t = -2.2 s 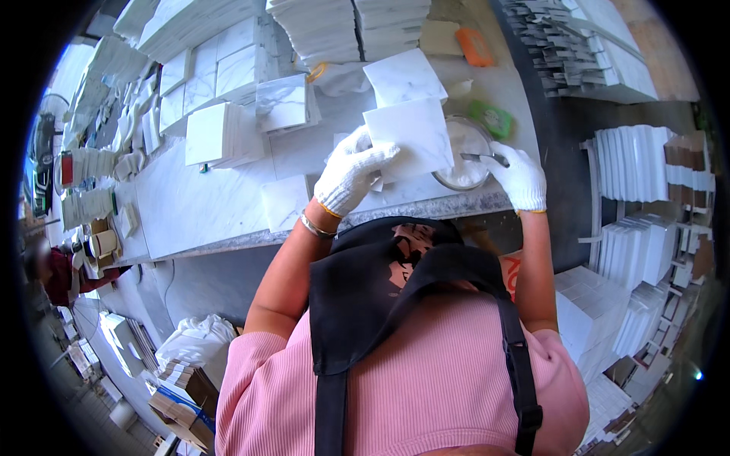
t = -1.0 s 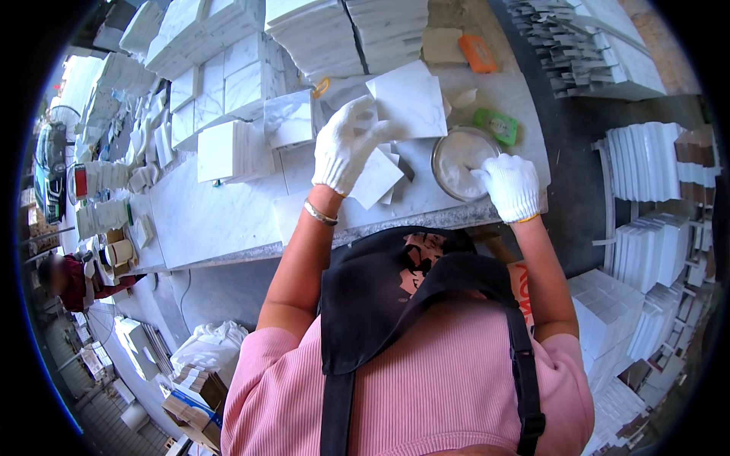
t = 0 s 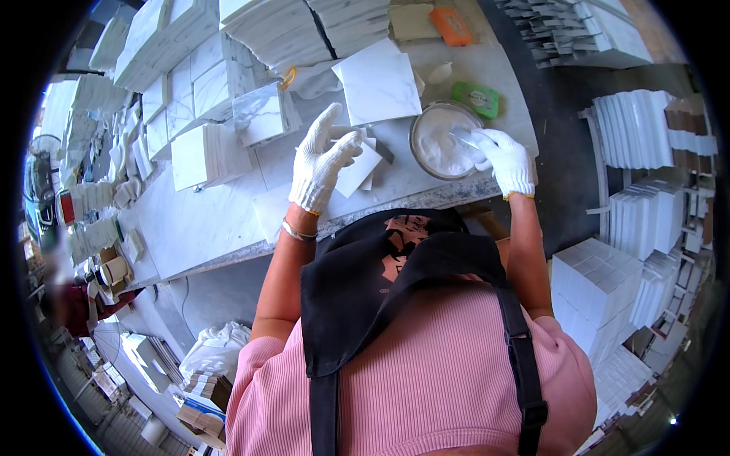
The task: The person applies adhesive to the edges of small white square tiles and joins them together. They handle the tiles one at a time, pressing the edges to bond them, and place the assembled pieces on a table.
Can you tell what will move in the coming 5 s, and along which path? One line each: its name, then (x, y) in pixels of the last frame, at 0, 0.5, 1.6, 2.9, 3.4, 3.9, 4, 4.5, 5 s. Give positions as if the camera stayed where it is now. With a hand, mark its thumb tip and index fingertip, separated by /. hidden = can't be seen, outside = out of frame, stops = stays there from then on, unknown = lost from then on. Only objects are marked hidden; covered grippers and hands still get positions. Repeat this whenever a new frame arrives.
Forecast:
thin metal scraper blade: (465, 138) (464, 137) (391, 71) (394, 80) (462, 109) (478, 148) stops
small translucent glue bottle: (439, 74) (439, 74) (439, 74) (439, 74) (439, 74) (439, 74) (439, 74) (448, 71) (466, 72)
left hand: (356, 134)/(336, 110) (364, 134)/(347, 108) (391, 135)/(334, 76) (390, 134)/(345, 72) (379, 138)/(322, 91) (369, 124)/(342, 96) (369, 124)/(345, 95) (369, 123)/(344, 97) (359, 116)/(336, 87)
right hand: (478, 136)/(476, 137) (475, 134)/(473, 134) (421, 69)/(417, 62) (426, 94)/(408, 75) (478, 124)/(477, 110) (479, 111)/(492, 93) (476, 88)/(488, 62) (446, 78)/(445, 61) (468, 88)/(471, 68)

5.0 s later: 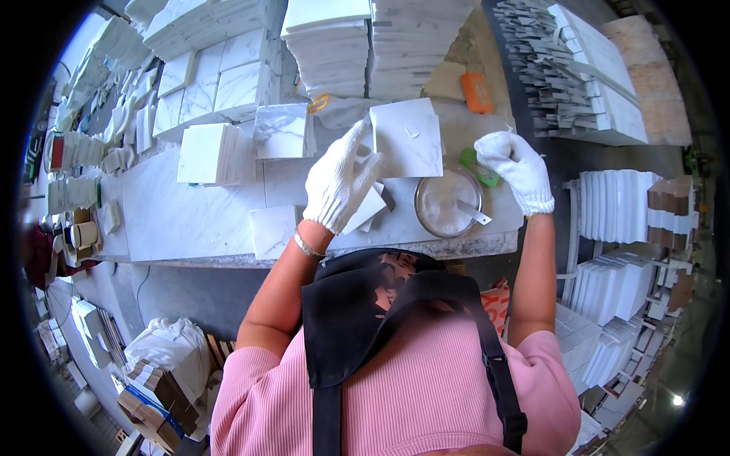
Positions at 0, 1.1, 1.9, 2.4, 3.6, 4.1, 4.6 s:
small translucent glue bottle: (486, 146) (443, 139) (433, 135) (432, 135) (434, 132) (480, 132) (454, 130)
left hand: (381, 163)/(366, 128) (398, 173)/(371, 135) (400, 174)/(372, 135) (401, 174)/(374, 135) (401, 176)/(373, 136) (397, 174)/(373, 140) (397, 172)/(373, 144)
right hand: (481, 159)/(488, 140) (452, 150)/(449, 140) (445, 146)/(447, 138) (446, 144)/(447, 139) (450, 142)/(450, 136) (480, 134)/(482, 119) (461, 136)/(461, 124)

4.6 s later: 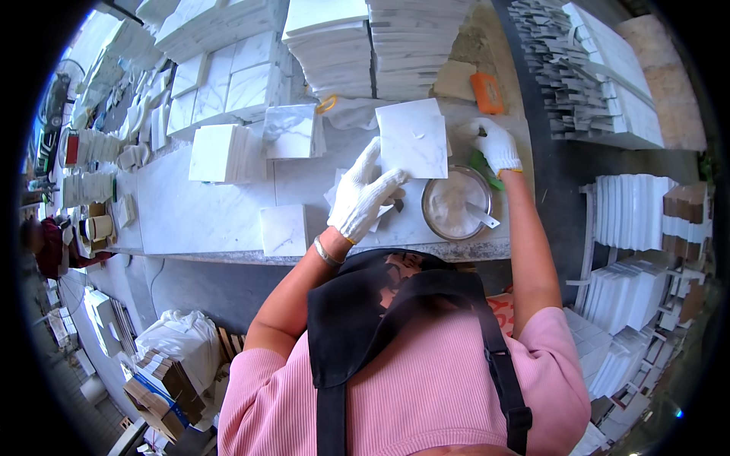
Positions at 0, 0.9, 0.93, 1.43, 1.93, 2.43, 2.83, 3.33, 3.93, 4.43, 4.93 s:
white square marble tile: (414, 146) (414, 154) (416, 157) (438, 224) (443, 221) (462, 212) (428, 155) (415, 158) stops
thin metal scraper blade: (482, 215) (479, 211) (479, 212) (465, 212) (456, 213) (474, 196) (488, 182) (442, 167) hidden hidden (449, 205)
left hand: (403, 173)/(382, 144) (390, 172)/(384, 143) (390, 174)/(386, 146) (415, 222)/(418, 203) (425, 217)/(425, 203) (451, 211)/(456, 179) (410, 155)/(404, 121) (406, 164)/(388, 131) (415, 199)/(414, 196) (411, 203)/(408, 205) (403, 181)/(398, 178)
right hand: (473, 137)/(473, 125) (476, 218)/(486, 203) (475, 219)/(484, 203) (476, 207)/(472, 207) (469, 215)/(463, 209) (488, 220)/(491, 206) (503, 186)/(497, 170) (463, 183)/(465, 155) (425, 219)/(429, 192) (443, 223)/(448, 208) (466, 224)/(461, 216)

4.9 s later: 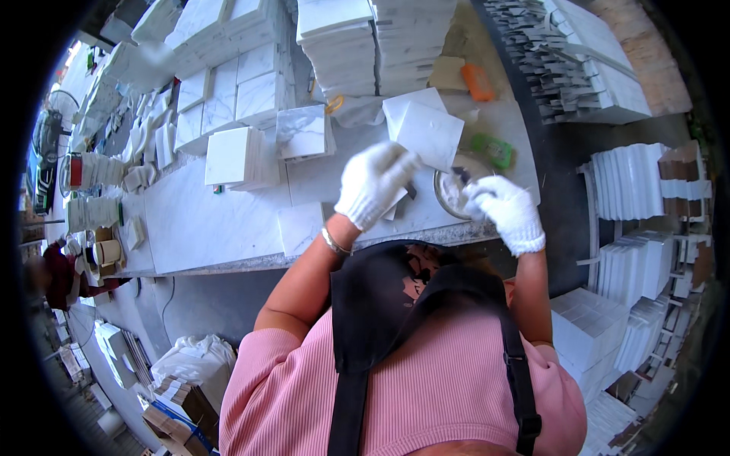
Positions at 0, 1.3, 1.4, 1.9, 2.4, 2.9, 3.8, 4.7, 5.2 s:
white square marble tile: (430, 136) (427, 133) (427, 133) (425, 134) (428, 133) (426, 134) (427, 135) (562, 186) (518, 178)
thin metal scraper blade: (461, 179) (450, 128) (450, 128) (425, 129) (447, 127) (436, 126) (481, 132) (615, 192) (571, 175)
left hand: (415, 163)/(409, 162) (422, 161)/(399, 125) (422, 162)/(398, 125) (422, 164)/(400, 124) (425, 162)/(398, 125) (423, 160)/(397, 124) (410, 155)/(391, 136) (532, 178)/(537, 154) (487, 174)/(483, 152)
right hand: (477, 198)/(471, 192) (456, 144)/(450, 124) (456, 142)/(449, 120) (443, 143)/(430, 124) (456, 142)/(450, 122) (452, 140)/(443, 123) (482, 152)/(479, 131) (613, 186)/(604, 173) (560, 187)/(551, 190)

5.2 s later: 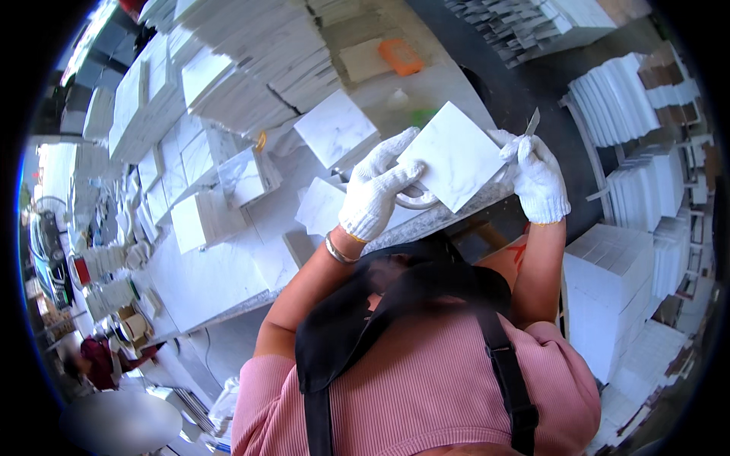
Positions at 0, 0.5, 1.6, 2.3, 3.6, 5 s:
white square marble tile: (452, 156) (377, 186) (365, 186) (383, 180) (402, 193) (390, 189)
thin metal scraper blade: (532, 124) (446, 138) hidden (434, 194) stops
left hand: (419, 162)/(415, 136) (352, 177)/(356, 158) (347, 184)/(347, 166) (342, 182)/(358, 167) (325, 172)/(378, 162) (366, 205)/(373, 192)
right hand: (519, 144)/(510, 150) (446, 158)/(443, 168) (436, 179)/(441, 173) (410, 139)/(412, 132) (431, 177)/(427, 168) (433, 192)/(434, 181)

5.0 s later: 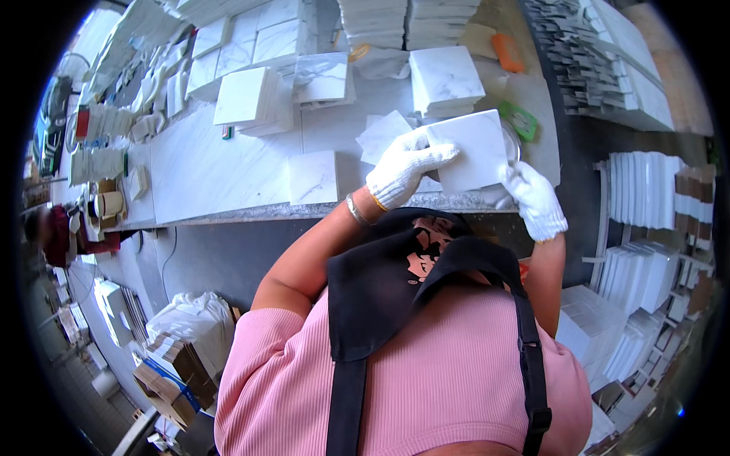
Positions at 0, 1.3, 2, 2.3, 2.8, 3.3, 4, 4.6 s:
white square marble tile: (469, 152) (490, 155) (315, 104) (257, 117) (241, 90) stops
white square marble tile: (447, 74) (447, 74) (447, 74) (447, 74) (447, 74) (447, 74) (447, 74) (439, 99)
left hand: (452, 152)/(456, 145) (458, 147)/(472, 144) (280, 118)/(295, 103) (225, 132)/(237, 117) (217, 90)/(225, 85) (250, 99)/(240, 86) (426, 103)/(416, 90) (425, 111)/(421, 116)
right hand: (499, 174)/(495, 167) (521, 163)/(505, 158) (544, 141)/(514, 144) (539, 134)/(510, 137) (533, 126)/(508, 133) (531, 132)/(507, 135) (482, 108)/(480, 100) (493, 121)/(479, 125)

